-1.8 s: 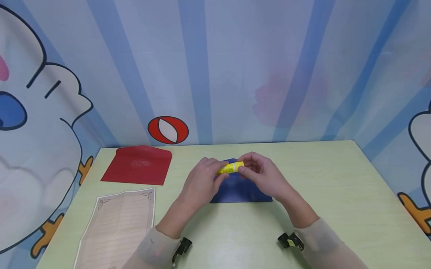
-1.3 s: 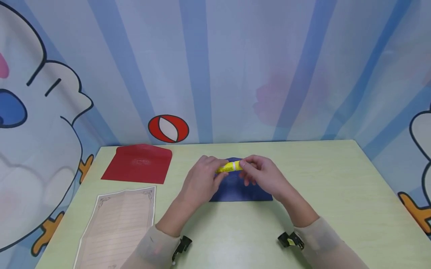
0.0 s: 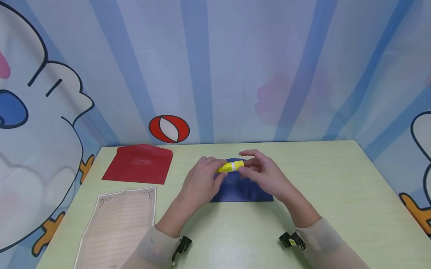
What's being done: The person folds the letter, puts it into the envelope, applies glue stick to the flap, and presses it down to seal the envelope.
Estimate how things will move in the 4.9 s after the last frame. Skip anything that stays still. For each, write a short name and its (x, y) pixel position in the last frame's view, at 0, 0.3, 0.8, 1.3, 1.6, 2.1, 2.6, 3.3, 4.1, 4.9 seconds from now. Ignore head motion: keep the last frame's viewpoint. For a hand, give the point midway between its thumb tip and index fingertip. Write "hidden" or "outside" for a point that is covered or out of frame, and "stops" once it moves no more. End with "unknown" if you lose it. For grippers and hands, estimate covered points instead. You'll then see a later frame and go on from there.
yellow glue stick: (225, 168) (226, 169) (226, 169) (225, 168) (225, 168) (224, 166) (220, 165) (217, 165) stops
yellow glue stick cap: (239, 165) (239, 167) (239, 166) (241, 165) (241, 165) (246, 161) (261, 160) (300, 169) (312, 171) (313, 173)
left hand: (226, 168) (227, 168) (226, 168) (226, 168) (225, 168) (223, 165) (222, 163) (217, 161) (216, 160) (216, 158)
right hand: (237, 161) (238, 163) (238, 162) (237, 163) (238, 164) (242, 160) (256, 158) (291, 165) (299, 164) (235, 163)

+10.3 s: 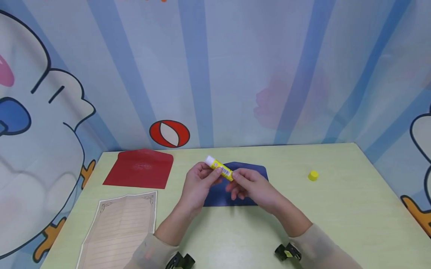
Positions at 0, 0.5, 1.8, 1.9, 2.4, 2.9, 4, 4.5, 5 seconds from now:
yellow glue stick: (221, 168) (221, 168) (248, 156) (251, 156) (255, 168) (253, 173) (230, 174) (240, 177) (252, 174)
left hand: (218, 164) (218, 164) (214, 164) (214, 165) (214, 180) (213, 186) stops
right hand: (228, 174) (227, 174) (248, 153) (250, 154) (251, 164) (248, 170) (228, 173) (235, 175) (247, 172)

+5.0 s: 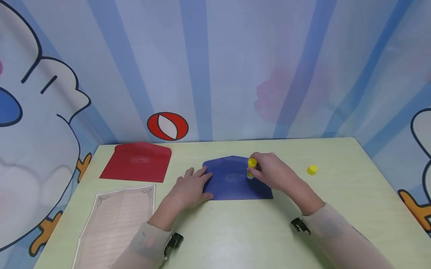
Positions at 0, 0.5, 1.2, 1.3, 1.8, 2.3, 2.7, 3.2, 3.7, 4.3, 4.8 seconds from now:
yellow glue stick: (251, 168) (228, 168) (248, 167) (247, 167) (227, 170) (242, 171) (247, 167) (230, 168) (242, 170) (247, 164) (245, 151)
right hand: (246, 167) (225, 167) (242, 166) (241, 166) (223, 168) (238, 171) (241, 167) (227, 168) (237, 170) (244, 161) (247, 149)

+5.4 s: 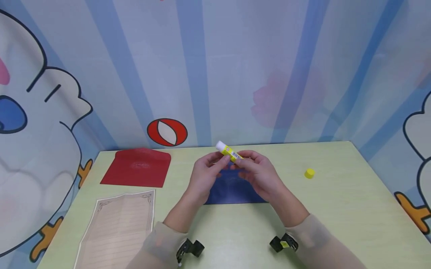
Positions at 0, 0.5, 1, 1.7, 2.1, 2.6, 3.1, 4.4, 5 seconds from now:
yellow glue stick: (230, 153) (225, 156) (222, 155) stops

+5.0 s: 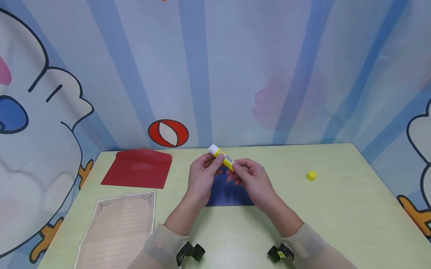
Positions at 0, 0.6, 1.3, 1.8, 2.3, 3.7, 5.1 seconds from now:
yellow glue stick: (223, 158) (220, 157) (207, 159) (204, 162) (210, 164) (219, 168) (221, 172)
yellow glue stick cap: (311, 176) (311, 176) (311, 174) (312, 174) (310, 174) (240, 162) (235, 168)
left hand: (221, 152) (220, 151) (210, 153) (209, 157) (213, 161) (220, 166) (224, 170)
right hand: (230, 162) (232, 160) (279, 156) (298, 167) (298, 172) (237, 160) (231, 167)

